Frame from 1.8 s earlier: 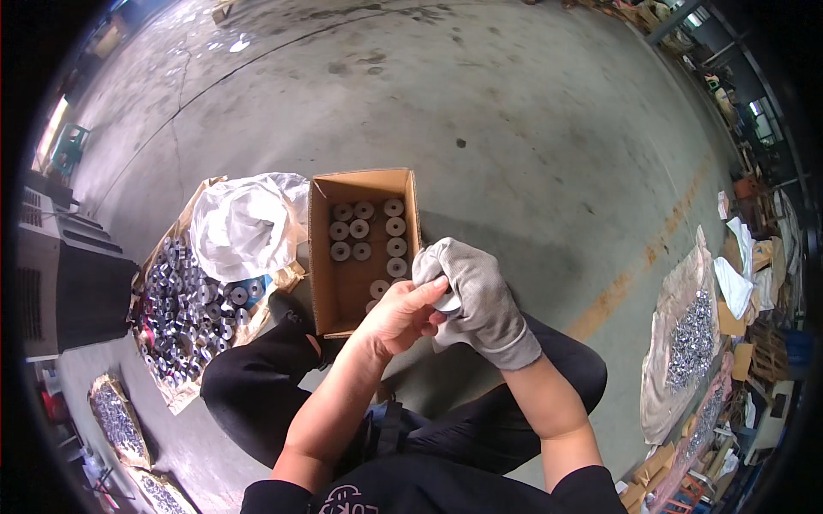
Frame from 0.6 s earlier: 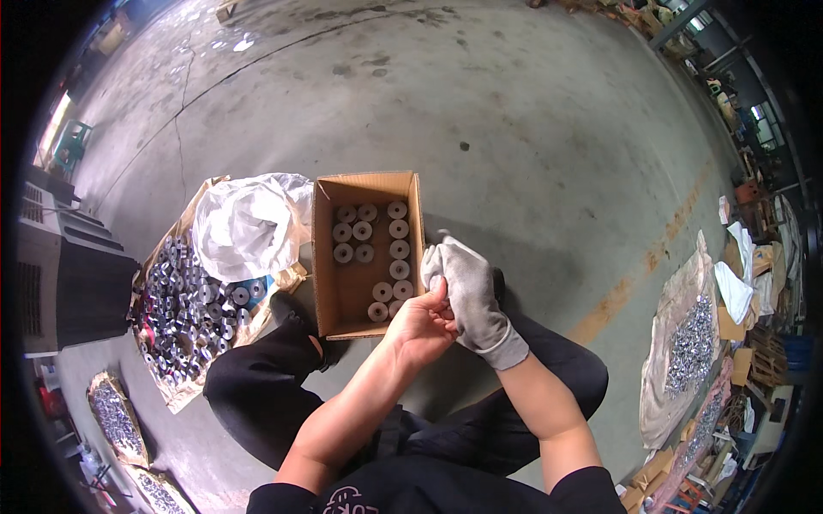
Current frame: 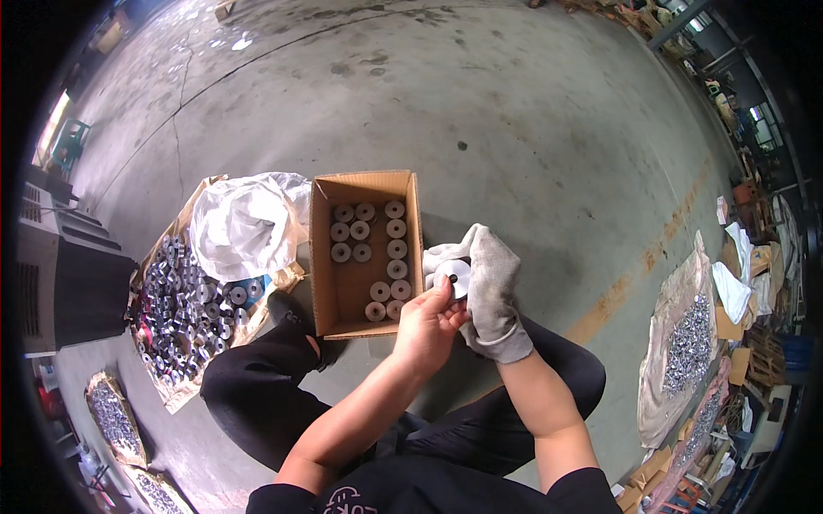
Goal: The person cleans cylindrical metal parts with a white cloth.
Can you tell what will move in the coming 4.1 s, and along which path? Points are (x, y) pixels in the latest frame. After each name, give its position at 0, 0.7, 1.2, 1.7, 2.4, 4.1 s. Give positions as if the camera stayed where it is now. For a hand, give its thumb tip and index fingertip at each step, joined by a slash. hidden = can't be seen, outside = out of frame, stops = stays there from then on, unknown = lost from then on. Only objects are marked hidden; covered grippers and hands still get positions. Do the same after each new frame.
white cloth: (491, 285) (477, 303) (468, 302) (515, 282) (514, 266) (486, 279)
cylindrical metal part: (454, 278) (433, 281) (426, 287) (380, 252) (374, 285) hidden
cylindrical metal part: (361, 252) (361, 252) (361, 252) (361, 252) (361, 252) (390, 254)
left hand: (439, 274)/(456, 279) (416, 272)/(443, 282) (413, 275)/(437, 285) (368, 244)/(381, 255) (369, 275)/(365, 284) (403, 256)/(384, 251)
right hand: (459, 251)/(450, 259) (428, 296)/(424, 270) (425, 285)/(422, 274) (469, 261)/(479, 252) (524, 234)/(516, 239) (458, 253)/(461, 254)

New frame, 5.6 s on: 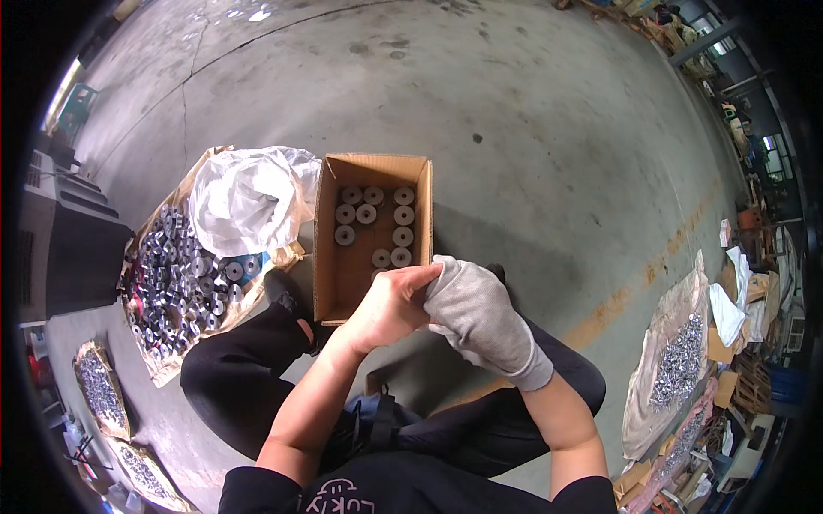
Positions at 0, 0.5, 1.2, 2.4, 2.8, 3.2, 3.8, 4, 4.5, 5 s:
white cloth: (478, 315) (482, 316) (473, 309) (479, 305) (487, 301) (496, 295) (486, 291) (475, 302) (494, 303) (472, 300)
cylindrical metal part: (424, 290) (424, 293) hidden (438, 270) (432, 268) (457, 274) (441, 269) (440, 284) (460, 290) (459, 287)
left hand: (443, 318)/(447, 267) (433, 321)/(438, 271) (444, 316)/(446, 277) (426, 267)/(459, 274) (400, 254)/(452, 264) (444, 264)/(436, 245) (436, 255)/(451, 277) (438, 263)/(449, 289) (455, 276)/(460, 299) (417, 263)/(448, 273)
right hand: (435, 317)/(434, 303) (443, 325)/(445, 315) (440, 309)/(435, 291) (450, 263)/(441, 249) (432, 284)/(436, 246) (450, 284)/(459, 257) (453, 262)/(451, 255) (444, 269)/(437, 263) (448, 285)/(450, 277) (433, 290)/(431, 263)

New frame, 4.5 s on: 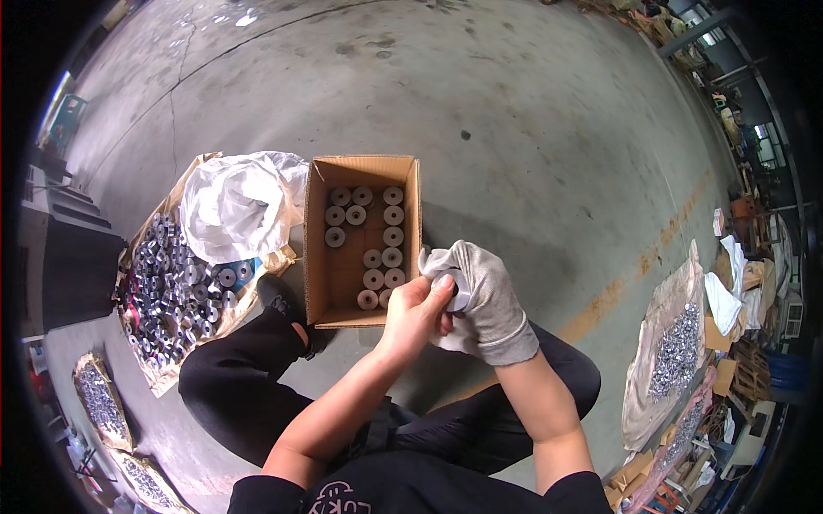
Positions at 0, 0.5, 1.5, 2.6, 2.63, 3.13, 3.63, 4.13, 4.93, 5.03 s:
white cloth: (486, 301) (463, 299) (486, 297) (466, 302) (469, 301) (462, 298) (504, 279) (526, 256) (513, 265) (514, 267)
cylindrical metal part: (451, 289) (450, 287) (449, 281) hidden hidden hidden (391, 242) (371, 266) stops
left hand: (446, 275)/(452, 298) (407, 263)/(439, 273) (445, 273)/(452, 272) (414, 255)/(448, 287) (414, 255)/(447, 288) (416, 260)/(440, 282) (392, 239)/(395, 245) (378, 267)/(366, 262) (351, 222)/(353, 226) (350, 224)/(350, 227)
right hand: (439, 284)/(441, 276) (424, 290)/(421, 263) (438, 276)/(440, 261) (424, 303)/(426, 286) (422, 309)/(428, 291) (426, 295)/(419, 291) (541, 224)/(497, 232) (499, 260)/(483, 219) (514, 245)/(498, 237) (507, 250)/(501, 241)

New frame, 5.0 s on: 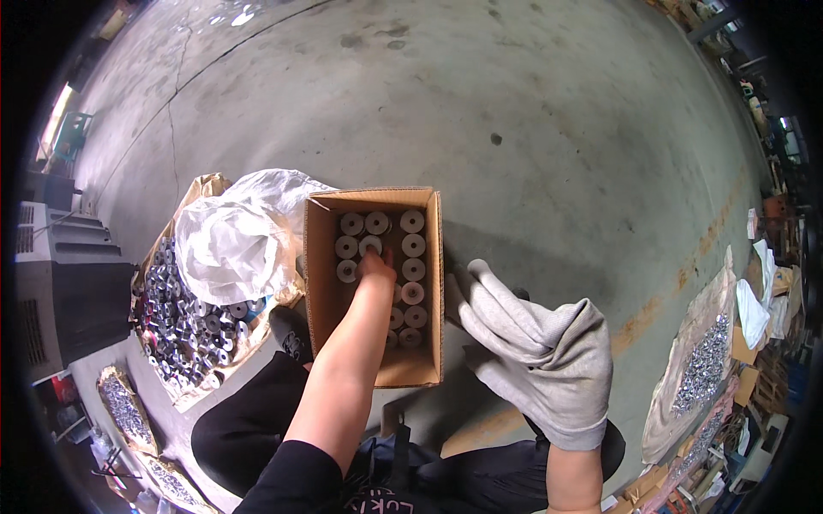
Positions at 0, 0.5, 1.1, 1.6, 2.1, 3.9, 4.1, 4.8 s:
white cloth: (547, 353) (517, 361) (504, 380) (481, 379) (498, 397) (491, 380) (505, 397) (505, 396)
cylindrical metal part: (370, 245) (447, 401) (456, 472) (437, 481) (415, 490) (437, 489) (445, 509) (454, 506)
left hand: (366, 244)/(367, 245) (437, 319)/(448, 288) (442, 342)/(458, 314) (426, 344)/(452, 325) (424, 336)/(435, 309) (453, 369)/(459, 351) (470, 375)/(460, 349) (463, 367)/(461, 346)
right hand: (542, 330)/(535, 319) (467, 329)/(472, 318) (445, 375)/(451, 337) (435, 357)/(438, 339) (439, 386)/(434, 341) (444, 356)/(446, 348) (441, 377)/(443, 349) (445, 374)/(454, 349)

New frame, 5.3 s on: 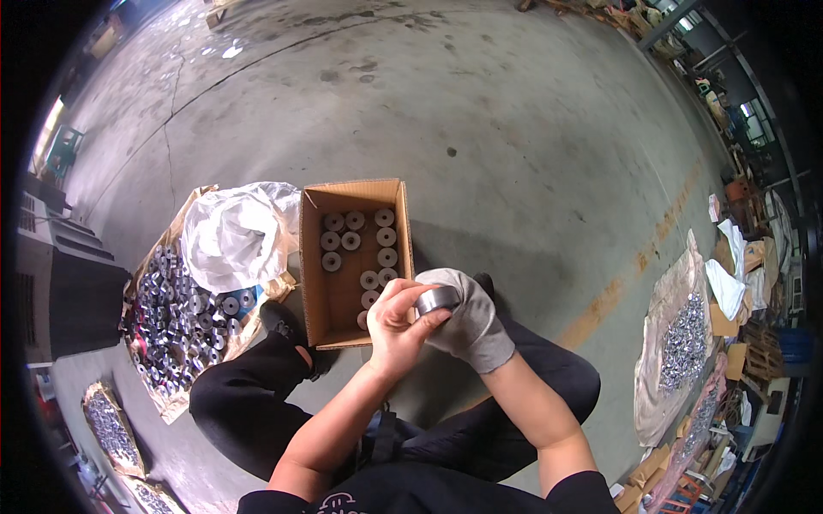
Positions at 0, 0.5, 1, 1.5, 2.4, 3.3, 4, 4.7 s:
white cloth: (472, 321) (457, 309) (456, 321) (451, 304) (480, 303) (458, 305) (439, 304) (500, 280)
cylindrical metal part: (437, 299) (430, 297) (423, 294) (417, 305) (424, 309) (428, 328) hidden hidden
left hand: (448, 316)/(437, 289) (422, 307)/(425, 293) (417, 293)/(422, 284) (410, 282)/(435, 288) (401, 278)/(442, 303) (414, 300)/(432, 323) (427, 307)/(436, 307) (353, 263)/(345, 280)
right hand: (416, 312)/(422, 305) (414, 293)/(425, 284) (411, 300)/(419, 289) (415, 290)/(416, 285) (441, 274)/(449, 269) (422, 289)/(431, 279) (408, 311)/(414, 303) (458, 275)/(471, 254)

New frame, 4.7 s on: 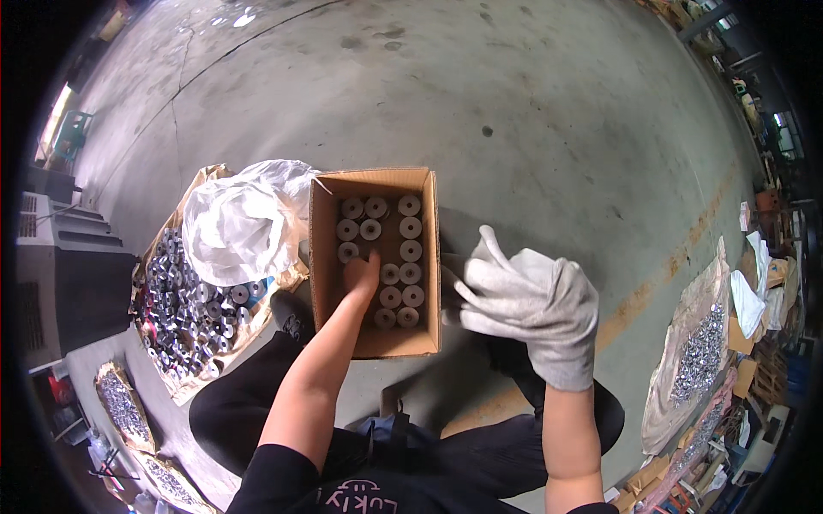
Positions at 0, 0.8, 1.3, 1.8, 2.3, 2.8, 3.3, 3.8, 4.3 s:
white cloth: (540, 306) (528, 297) (525, 304) (500, 325) (504, 332) (481, 331) (495, 333) (496, 355) (494, 342)
cylindrical metal part: (370, 230) (365, 231) (378, 232) (399, 269) (455, 361) (453, 363) (451, 365) stops
left hand: (371, 250)/(362, 266) (385, 251)/(373, 246) (385, 240)/(383, 237) (441, 302)/(472, 289) (446, 304)/(469, 300) (438, 309)/(460, 304) (456, 330)/(457, 301) (471, 337)/(466, 309) (463, 336)/(460, 313)
right hand: (492, 295)/(510, 272) (490, 274)/(484, 245) (482, 295)/(486, 263) (458, 317)/(454, 273) (452, 319)/(458, 288) (441, 326)/(431, 308) (441, 317)/(446, 301) (439, 329)/(443, 308) (447, 325)/(447, 281)

